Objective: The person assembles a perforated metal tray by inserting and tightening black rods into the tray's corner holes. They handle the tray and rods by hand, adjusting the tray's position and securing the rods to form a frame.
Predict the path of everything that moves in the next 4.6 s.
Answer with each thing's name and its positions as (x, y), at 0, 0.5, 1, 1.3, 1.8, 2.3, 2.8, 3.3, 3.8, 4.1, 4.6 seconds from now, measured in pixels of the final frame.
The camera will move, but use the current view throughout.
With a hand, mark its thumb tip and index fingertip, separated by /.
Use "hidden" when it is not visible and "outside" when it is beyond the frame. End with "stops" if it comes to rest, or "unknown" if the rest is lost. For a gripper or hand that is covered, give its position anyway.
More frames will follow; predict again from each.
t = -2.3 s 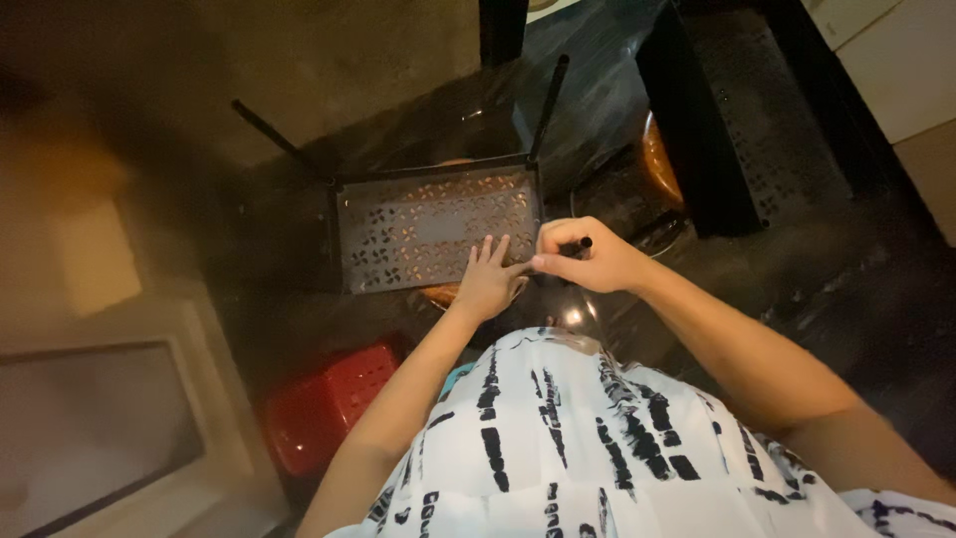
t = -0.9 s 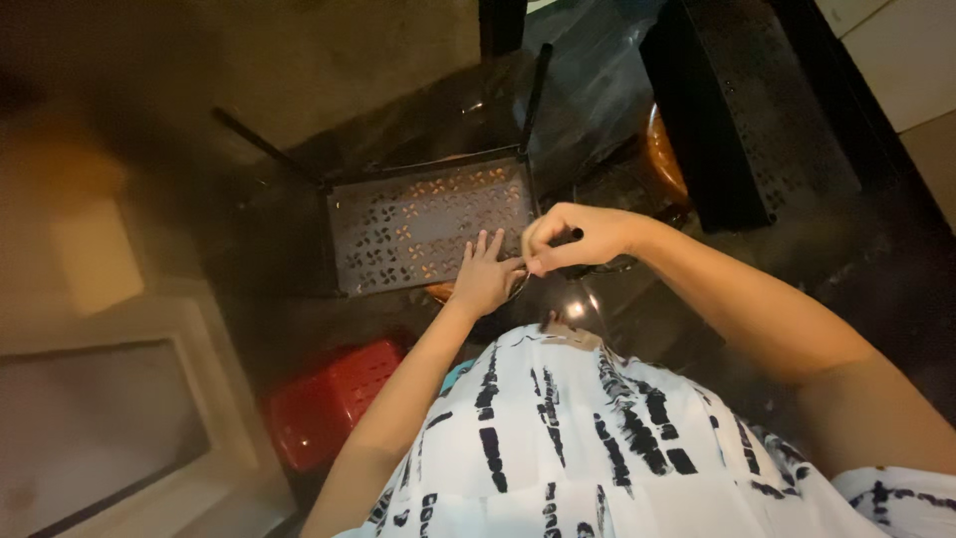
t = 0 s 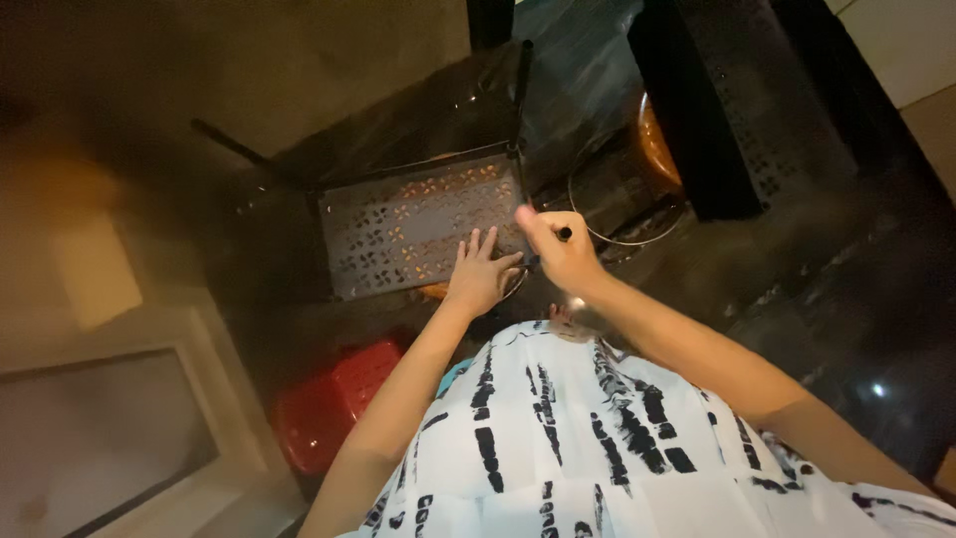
black perforated tray: (423, 223) (426, 223) (425, 224) (426, 223) (424, 223) (427, 220) (425, 223) (427, 223) (446, 211) (443, 210) (437, 204)
black rod: (559, 238) (555, 237) (558, 239) (563, 238) (558, 233) (560, 234) (552, 236) (482, 320) stops
black rod: (521, 93) (521, 93) (521, 93) (521, 93) (521, 93) (521, 93) (521, 93) (521, 93) (544, 130) (557, 152) (577, 187)
left hand: (516, 274)/(519, 255) (519, 272)/(520, 254) (518, 272)/(521, 255) (518, 272)/(520, 253) (518, 269)/(521, 253) (517, 270)/(522, 253) (515, 273)/(521, 254) (508, 282)/(513, 265) (460, 300)/(467, 283) (438, 293)/(456, 266) (502, 246)/(494, 190)
right hand: (524, 216)/(548, 249) (543, 279)/(576, 252) (530, 216)/(566, 255) (554, 199)/(550, 245) (524, 251)/(538, 254) (522, 224)/(563, 249) (522, 240)/(536, 243) (553, 244)/(533, 226) (529, 290)/(521, 275) (522, 297)/(512, 276) (567, 210)/(569, 192)

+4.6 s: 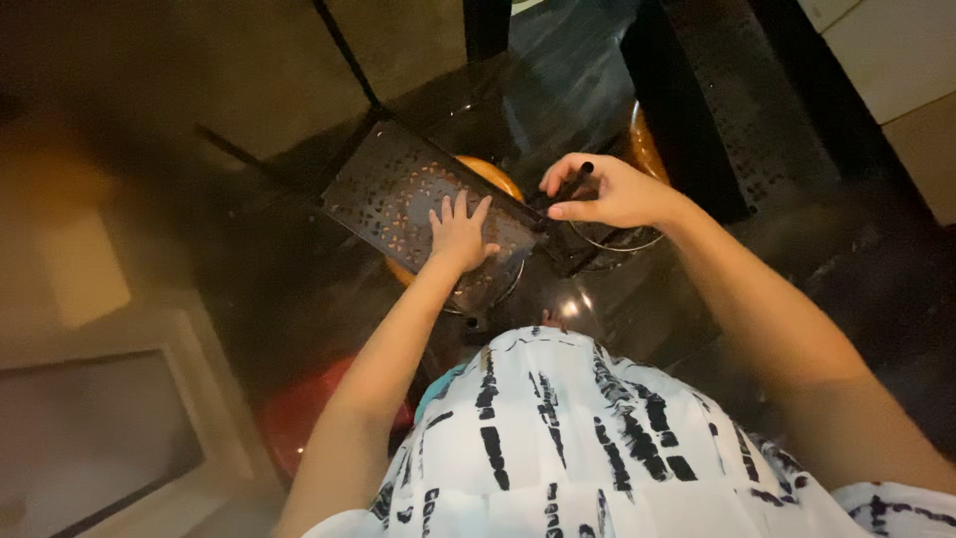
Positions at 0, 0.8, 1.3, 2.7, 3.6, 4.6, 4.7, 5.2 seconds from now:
black perforated tray: (430, 209) (427, 210) (428, 208) (430, 206) (428, 221) (431, 254) stops
black perforated tray: (732, 102) (732, 102) (732, 102) (732, 102) (732, 102) (666, 118) (665, 111) (701, 49)
left hand: (494, 251)/(486, 196) (492, 265)/(486, 209) (491, 262)/(487, 206) (492, 262)/(487, 205) (452, 207)/(447, 183) (629, 156)/(575, 125) (626, 166)/(579, 123) (646, 121)/(587, 58)
right hand: (559, 214)/(560, 196) (572, 150)/(568, 204) (545, 191)/(561, 197) (543, 161)/(574, 197) (735, 143)/(744, 140) (755, 141)/(767, 137) (754, 134)/(765, 132) (838, 61)/(846, 67)

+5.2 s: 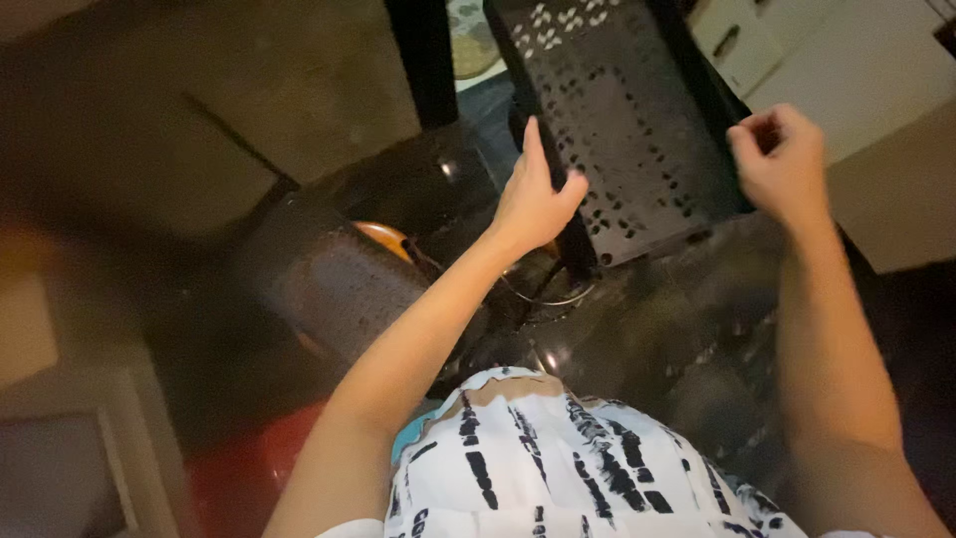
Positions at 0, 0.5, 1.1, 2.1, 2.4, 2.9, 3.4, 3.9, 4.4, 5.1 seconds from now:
black perforated tray: (620, 120) (459, 121) (405, 174) (449, 166) (447, 162) (450, 168) (449, 172) (460, 166) (464, 167) (482, 176)
left hand: (576, 178)/(527, 120) (406, 190)/(317, 116) (322, 225)/(280, 195) (245, 105)/(268, 95) (245, 107)/(273, 103) (246, 103)/(276, 105) (242, 104)/(272, 103) (229, 78)/(283, 98) (237, 87)/(258, 71) (260, 99)/(277, 85)
right hand: (740, 135)/(747, 141) (611, 82)/(621, 89) (537, 133)/(548, 137) (568, 129)/(578, 134) (569, 131)/(580, 133) (572, 130)/(583, 134) (572, 125)/(583, 130) (584, 109)/(598, 113) (587, 113)/(596, 111) (603, 130)/(612, 133)

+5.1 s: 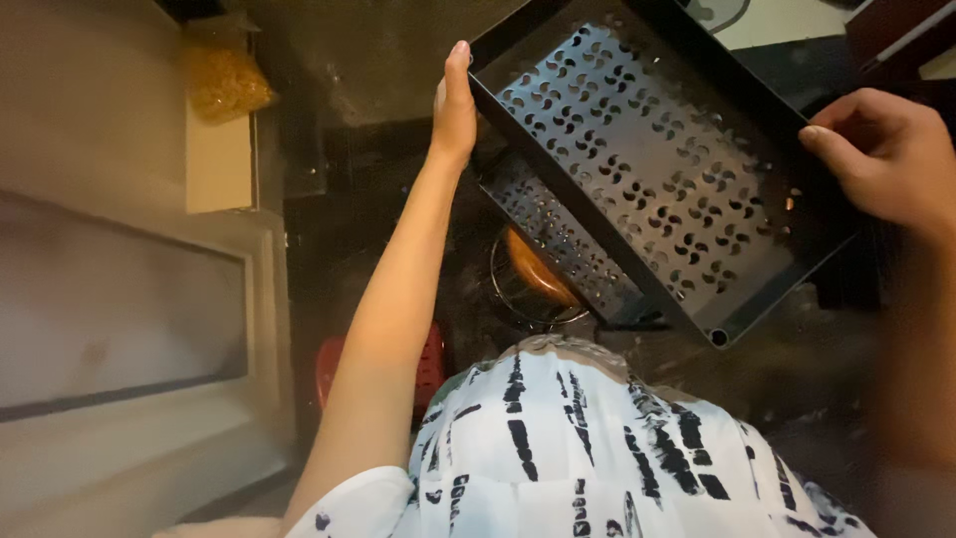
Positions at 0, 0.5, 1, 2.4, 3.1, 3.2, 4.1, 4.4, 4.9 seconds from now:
black perforated tray: (556, 244) (556, 244) (556, 244) (556, 244) (556, 244) (556, 244) (556, 244) (525, 219) hidden
black perforated tray: (654, 161) (648, 166) (618, 166) (557, 155) (550, 155) (548, 156) (548, 159) (565, 151) (551, 140)
left hand: (455, 55)/(460, 45) (450, 60)/(466, 59) (421, 84)/(405, 76) (602, 294)/(626, 291) (610, 305)/(622, 303) (615, 305)/(621, 318) (620, 320)/(626, 312) (629, 309)/(633, 301) (569, 276)/(581, 297)
right hand: (808, 132)/(817, 137) (806, 134)/(814, 141) (789, 126)/(801, 128) (822, 201)/(825, 202) (640, 296)/(629, 286) (634, 298)/(626, 289) (633, 301)/(627, 283) (639, 297)/(631, 279) (819, 218)/(787, 228)

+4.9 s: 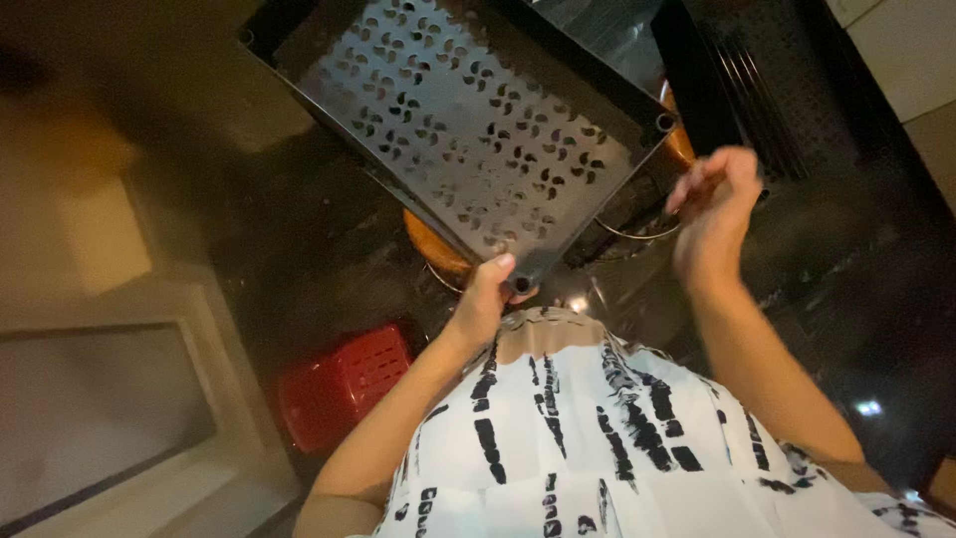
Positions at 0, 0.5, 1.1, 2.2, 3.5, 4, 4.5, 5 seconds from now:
black perforated tray: hidden hidden (450, 261) (427, 251) (517, 219) (476, 232) (403, 259) (403, 259)
black perforated tray: (460, 120) (497, 121) (503, 117) (496, 118) (481, 123) (469, 112) (452, 121) (410, 132)
left hand: (507, 259)/(526, 276) (442, 247)/(473, 253) (312, 142)/(365, 148) (590, 233)/(583, 144) (444, 260)/(476, 221) (366, 235)/(383, 210) (454, 189)/(453, 142) (686, 144)/(660, 58)
right hand: (738, 155)/(712, 168) (641, 141)/(614, 125) (560, 221)/(554, 194) (503, 294)/(492, 270) (618, 128)/(620, 108) (579, 194)/(578, 167) (612, 216)/(620, 166) (539, 207)/(538, 171)

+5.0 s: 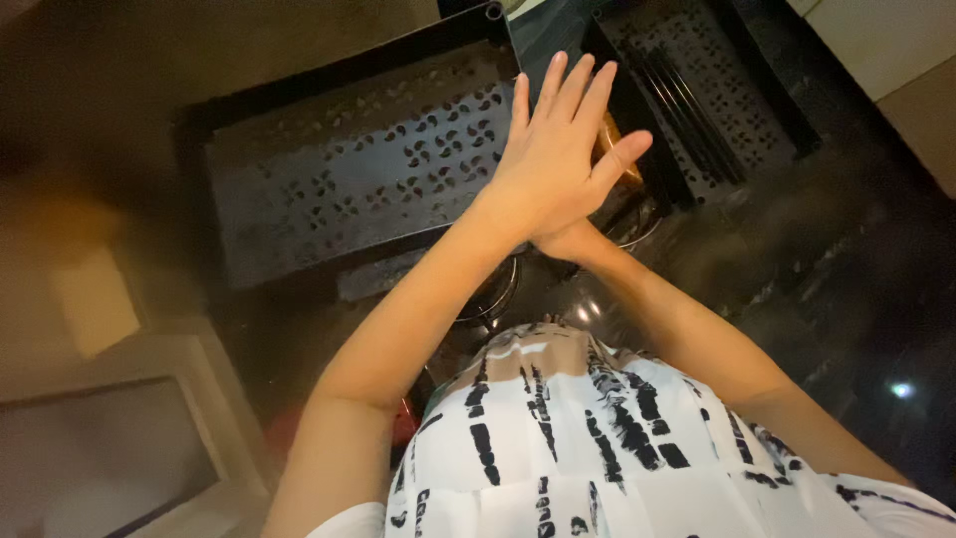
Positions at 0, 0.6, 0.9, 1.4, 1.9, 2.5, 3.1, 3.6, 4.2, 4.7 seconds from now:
black perforated tray: (366, 157) (344, 169) (346, 170) (350, 171) (406, 148) (432, 151) (432, 140) (433, 145) (429, 140) (412, 160)
left hand: (639, 145)/(606, 63) (610, 165)/(575, 92) (608, 170)/(581, 107) (603, 180)/(588, 109) (213, 94)/(158, 64) (239, 122)/(222, 98) (243, 127)/(206, 87) (425, 230)/(435, 115) (423, 233)/(442, 130) (480, 210)/(477, 124)
right hand: (510, 215)/(505, 179) (496, 225)/(495, 187) (498, 228)/(497, 192) (502, 234)/(504, 184) (643, 55)/(624, 46) (586, 39)/(584, 24) (579, 41)/(583, 11) (513, 218)/(451, 116) (513, 219)/(457, 120) (622, 120)/(626, 82)

